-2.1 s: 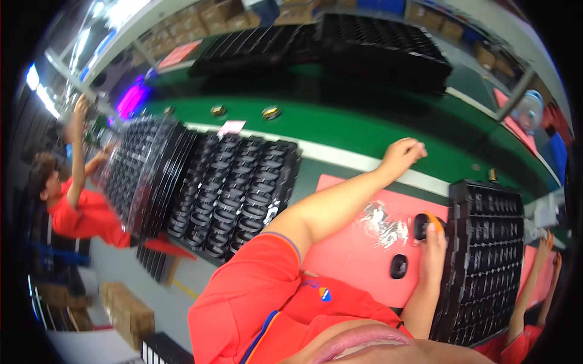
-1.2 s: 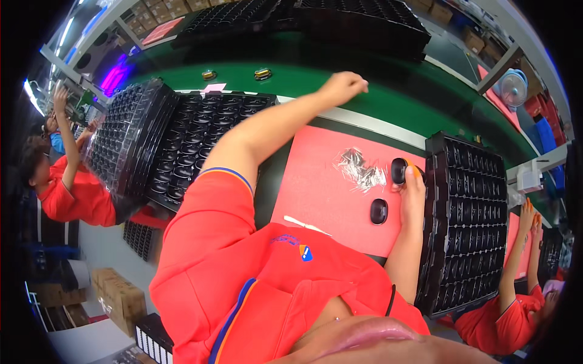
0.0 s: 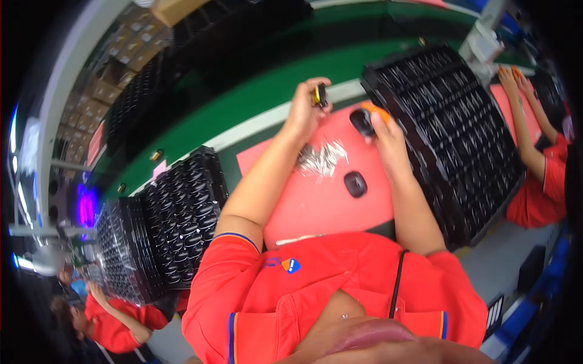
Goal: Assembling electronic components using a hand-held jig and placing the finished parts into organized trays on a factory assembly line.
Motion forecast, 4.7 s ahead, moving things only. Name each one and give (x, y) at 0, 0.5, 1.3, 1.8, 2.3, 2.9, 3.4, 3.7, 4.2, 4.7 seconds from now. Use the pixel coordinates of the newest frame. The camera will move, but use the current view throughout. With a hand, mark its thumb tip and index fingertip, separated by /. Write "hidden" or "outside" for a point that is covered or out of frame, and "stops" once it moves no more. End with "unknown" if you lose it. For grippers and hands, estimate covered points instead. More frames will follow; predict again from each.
black module with yellow battery: (320, 96) (355, 103) (363, 109) (358, 110) (267, 81) (262, 83) (272, 83) stops
black module with yellow battery: (158, 155) (158, 155) (158, 155) (158, 155) (158, 155) (158, 155) (181, 135) (197, 123) (232, 111) (331, 91)
dark oval plastic lid: (363, 122) (378, 106) (373, 107) (367, 109) (274, 80) (269, 81) (279, 82) stops
dark oval plastic lid: (368, 125) (368, 125) (368, 125) (368, 125) (368, 125) (369, 132) (366, 128) (361, 128) (368, 119) (362, 103)
left hand: (310, 83)/(325, 82) (352, 102)/(348, 90) (360, 109)/(361, 99) (359, 108)/(361, 98) (271, 75)/(260, 68) (260, 79)/(254, 75) (193, 94)/(190, 94) (191, 121)/(189, 124) (217, 110)/(213, 106) (334, 84)/(332, 75)
right hand: (374, 113)/(362, 108) (385, 110)/(385, 100) (376, 115)/(382, 101) (373, 115)/(376, 105) (377, 120)/(381, 110) (370, 125)/(376, 119) (365, 123)/(376, 112) (373, 114)/(369, 110) (386, 109)/(379, 104) (381, 106)/(379, 99)

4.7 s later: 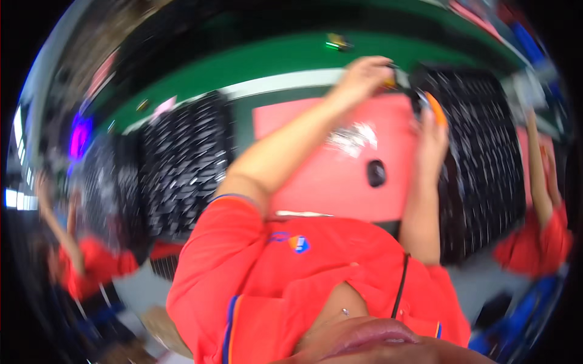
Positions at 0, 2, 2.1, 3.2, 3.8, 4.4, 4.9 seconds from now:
black module with yellow battery: (390, 76) (330, 48) (331, 48) (396, 50) stops
black module with yellow battery: (143, 106) (143, 106) (143, 106) hidden (341, 6) (400, 71) (412, 94)
dark oval plastic lid: (419, 102) (330, 49) (332, 48) (400, 53) stops
dark oval plastic lid: (376, 173) (379, 176) (379, 175) (384, 141) (378, 140) (379, 136) (417, 114)
left hand: (390, 71)/(389, 61) (315, 40)/(304, 31) (315, 38)/(304, 31) (174, 79)/(174, 80) (295, 2)/(305, 3) (362, 52)/(375, 54) (399, 84)/(401, 79)
right hand: (428, 111)/(426, 102) (381, 176)/(381, 153) (382, 177)/(382, 155) (376, 146)/(384, 131) (370, 147)/(372, 121) (376, 146)/(379, 123) (426, 117)/(424, 103)

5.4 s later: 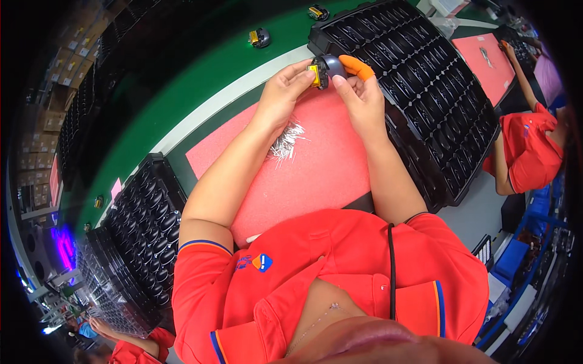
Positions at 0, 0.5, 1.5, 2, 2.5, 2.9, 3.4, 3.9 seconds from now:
black module with yellow battery: (318, 74) (319, 74) (319, 75) (302, 63) (214, 59) (221, 55) (231, 48) (231, 48)
dark oval plastic lid: (332, 68) (332, 69) (330, 70) (314, 61) (221, 58) (228, 54) (238, 45) (238, 45)
left hand: (312, 71)/(312, 63) (316, 72)/(317, 65) (315, 74)/(313, 63) (293, 61)/(290, 50) (209, 56)/(203, 50) (212, 55)/(207, 50) (211, 52)/(205, 46) (210, 54)/(205, 45)
right hand: (334, 79)/(343, 61) (334, 82)/(344, 63) (330, 82)/(343, 64) (334, 77)/(336, 64) (323, 88)/(324, 74) (318, 92)/(321, 79) (322, 87)/(322, 73) (325, 85)/(323, 75)

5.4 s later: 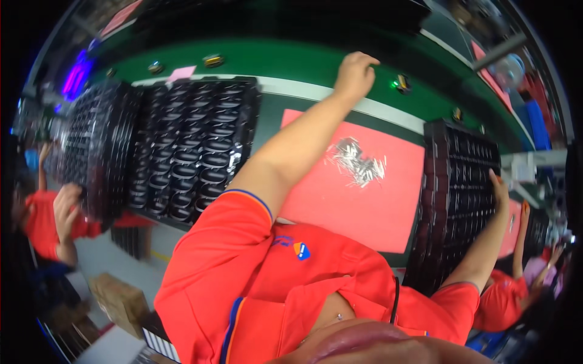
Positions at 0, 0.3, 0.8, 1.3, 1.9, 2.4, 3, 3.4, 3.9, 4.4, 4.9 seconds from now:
black module with yellow battery: (213, 61) (213, 61) (231, 54) (397, 112) (397, 144) (393, 148) (393, 150) (391, 151) (390, 151) (389, 149) (391, 132)
dark oval plastic lid: hidden hidden (469, 201) (397, 177) (406, 170) (399, 159) (400, 157) (402, 152) (398, 152) (395, 150) (393, 136)
left hand: (372, 69)/(378, 63) (376, 60)/(382, 53) (226, 56)/(225, 46) (355, 73)/(362, 77) (380, 132)/(388, 130) (386, 140)/(389, 137) (386, 143)/(389, 141) (387, 147)/(388, 141) (388, 147)/(389, 142) (387, 145)/(389, 136) (386, 122)/(384, 112)
right hand: (491, 174)/(489, 178) (490, 168)/(491, 172) (475, 199)/(474, 185) (405, 179)/(397, 165) (420, 169)/(408, 159) (410, 164)/(409, 153) (408, 162)/(408, 150) (403, 162)/(411, 150) (397, 160)/(409, 149) (392, 161)/(401, 151) (403, 189)/(414, 171)

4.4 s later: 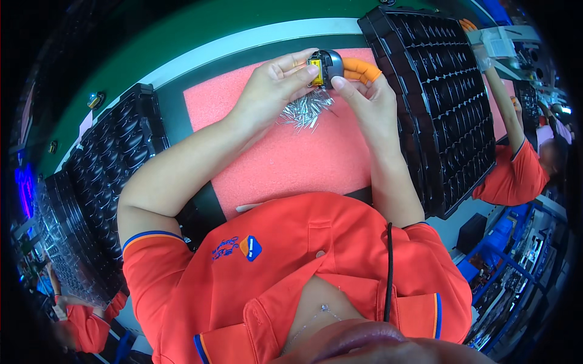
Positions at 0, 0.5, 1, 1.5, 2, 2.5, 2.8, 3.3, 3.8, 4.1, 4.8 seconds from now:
black module with yellow battery: (320, 70) (305, 50) (216, 6) (226, 4) stops
black module with yellow battery: (96, 99) (96, 99) (96, 99) (96, 99) (107, 74) (332, 24) (322, 43) (324, 58) stops
dark oval plastic lid: (332, 66) (319, 52) (224, 7) (235, 3) stops
dark oval plastic lid: hidden hidden hidden hidden (457, 72) (366, 99) (356, 80) (338, 50) (332, 53) stops
left hand: (317, 66)/(318, 53) (300, 40)/(298, 29) (212, 1)/outside (192, 4)/outside (121, 76)/(120, 66) (284, 31)/(295, 26) (296, 45)/(303, 35) (311, 54)/(309, 47) (312, 56)/(312, 49) stops
right hand: (334, 82)/(342, 64) (363, 110)/(368, 81) (471, 76)/(469, 77) (453, 54)/(453, 56) (457, 68)/(454, 59) (382, 91)/(361, 85) (375, 74)/(357, 62) (343, 63)/(353, 39) (333, 64)/(346, 43) (333, 65)/(347, 44) (331, 68)/(351, 47)

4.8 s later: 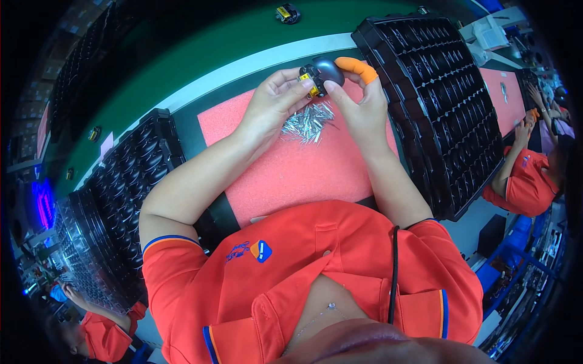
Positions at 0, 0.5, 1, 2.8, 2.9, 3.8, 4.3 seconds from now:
black module with yellow battery: (311, 82) (310, 80) (302, 74) (314, 90) (314, 89) (311, 85) (258, 37)
dark oval plastic lid: (328, 74) (323, 75) (312, 74) (320, 102) (320, 101) (316, 97) (261, 44)
left hand: (309, 80)/(307, 73) (309, 79)/(311, 70) (297, 67)/(296, 58) (332, 112)/(328, 77) (332, 112)/(328, 77) (330, 108)/(327, 73) (270, 49)/(253, 32)
right hand: (328, 86)/(344, 63) (322, 89)/(336, 70) (337, 89)/(335, 76) (339, 100)/(340, 87) (339, 100)/(340, 86) (334, 105)/(334, 83) (437, 100)/(438, 81)

